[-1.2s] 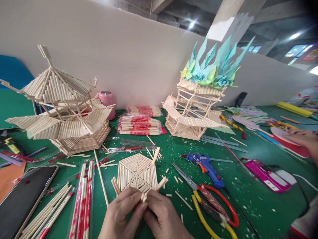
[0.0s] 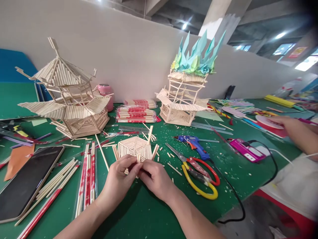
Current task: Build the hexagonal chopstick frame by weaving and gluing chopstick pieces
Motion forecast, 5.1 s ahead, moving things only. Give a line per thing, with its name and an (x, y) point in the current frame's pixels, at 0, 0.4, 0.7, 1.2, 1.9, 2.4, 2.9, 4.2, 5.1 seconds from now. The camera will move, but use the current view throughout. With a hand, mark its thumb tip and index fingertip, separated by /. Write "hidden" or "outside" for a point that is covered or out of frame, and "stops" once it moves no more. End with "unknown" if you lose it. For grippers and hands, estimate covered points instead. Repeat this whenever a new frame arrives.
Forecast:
left hand: (139, 163)/(142, 167) (136, 171)/(134, 162) (123, 184)/(125, 175) (109, 189)/(115, 180) (114, 190)/(119, 184) (124, 181)/(130, 174) (127, 175)/(137, 171) (130, 179)/(134, 180) (140, 162)/(146, 165)
right hand: (137, 169)/(133, 174) (134, 173)/(135, 178) (140, 174)/(139, 167) (153, 173)/(156, 188) (154, 170)/(148, 166) (143, 161)/(138, 156) (132, 154)/(132, 145) (140, 163)/(140, 170) (141, 166)/(137, 169)

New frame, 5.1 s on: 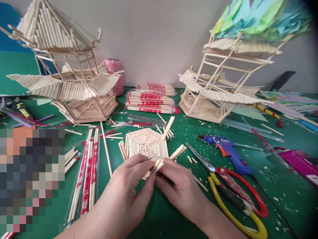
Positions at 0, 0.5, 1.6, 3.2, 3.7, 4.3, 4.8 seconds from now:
hexagonal chopstick frame with upright posts: (146, 149) (146, 149) (146, 147) (147, 149) (147, 147) (148, 145) (148, 142)
left hand: (153, 172)/(162, 178) (141, 176)/(155, 170) (142, 176)/(156, 170) unknown
right hand: (154, 175)/(147, 179) (153, 174)/(142, 175) (153, 174)/(143, 175) (154, 174)/(148, 180) (153, 173)/(149, 180) (155, 174)/(151, 182) (154, 176)/(144, 172)

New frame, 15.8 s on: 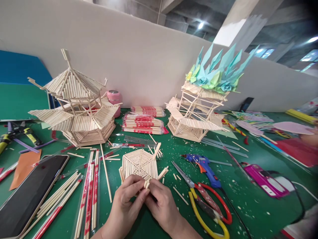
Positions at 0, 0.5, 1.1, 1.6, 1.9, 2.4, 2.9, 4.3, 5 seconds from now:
hexagonal chopstick frame with upright posts: (140, 167) (140, 166) (140, 166) (142, 173) (143, 181) (140, 181) (140, 192) (140, 192) (137, 186)
left hand: (146, 189)/(151, 188) (146, 189)/(151, 189) (146, 189)/(151, 188) (148, 191)/(152, 189) (141, 199)/(146, 187) (137, 198)/(145, 190) (110, 192)/(114, 177) (110, 208)/(117, 193) (117, 196)/(121, 193)
right hand: (143, 191)/(138, 193) (144, 191)/(139, 194) (144, 191)/(140, 195) (144, 193)/(137, 193) (147, 197)/(142, 188) (144, 197)/(143, 186) (171, 192)/(167, 180) (170, 191)/(164, 183) (171, 200)/(166, 181)

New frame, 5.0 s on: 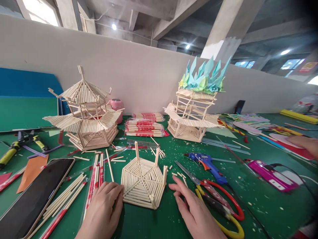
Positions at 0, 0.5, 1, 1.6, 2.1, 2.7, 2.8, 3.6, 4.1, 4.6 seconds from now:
hexagonal chopstick frame with upright posts: (143, 179) (146, 180) (149, 177) (150, 179) (150, 179) (146, 175) stops
right hand: (177, 195)/(171, 176) (178, 181)/(172, 166) (183, 184)/(180, 184) (164, 203)/(152, 201) unknown

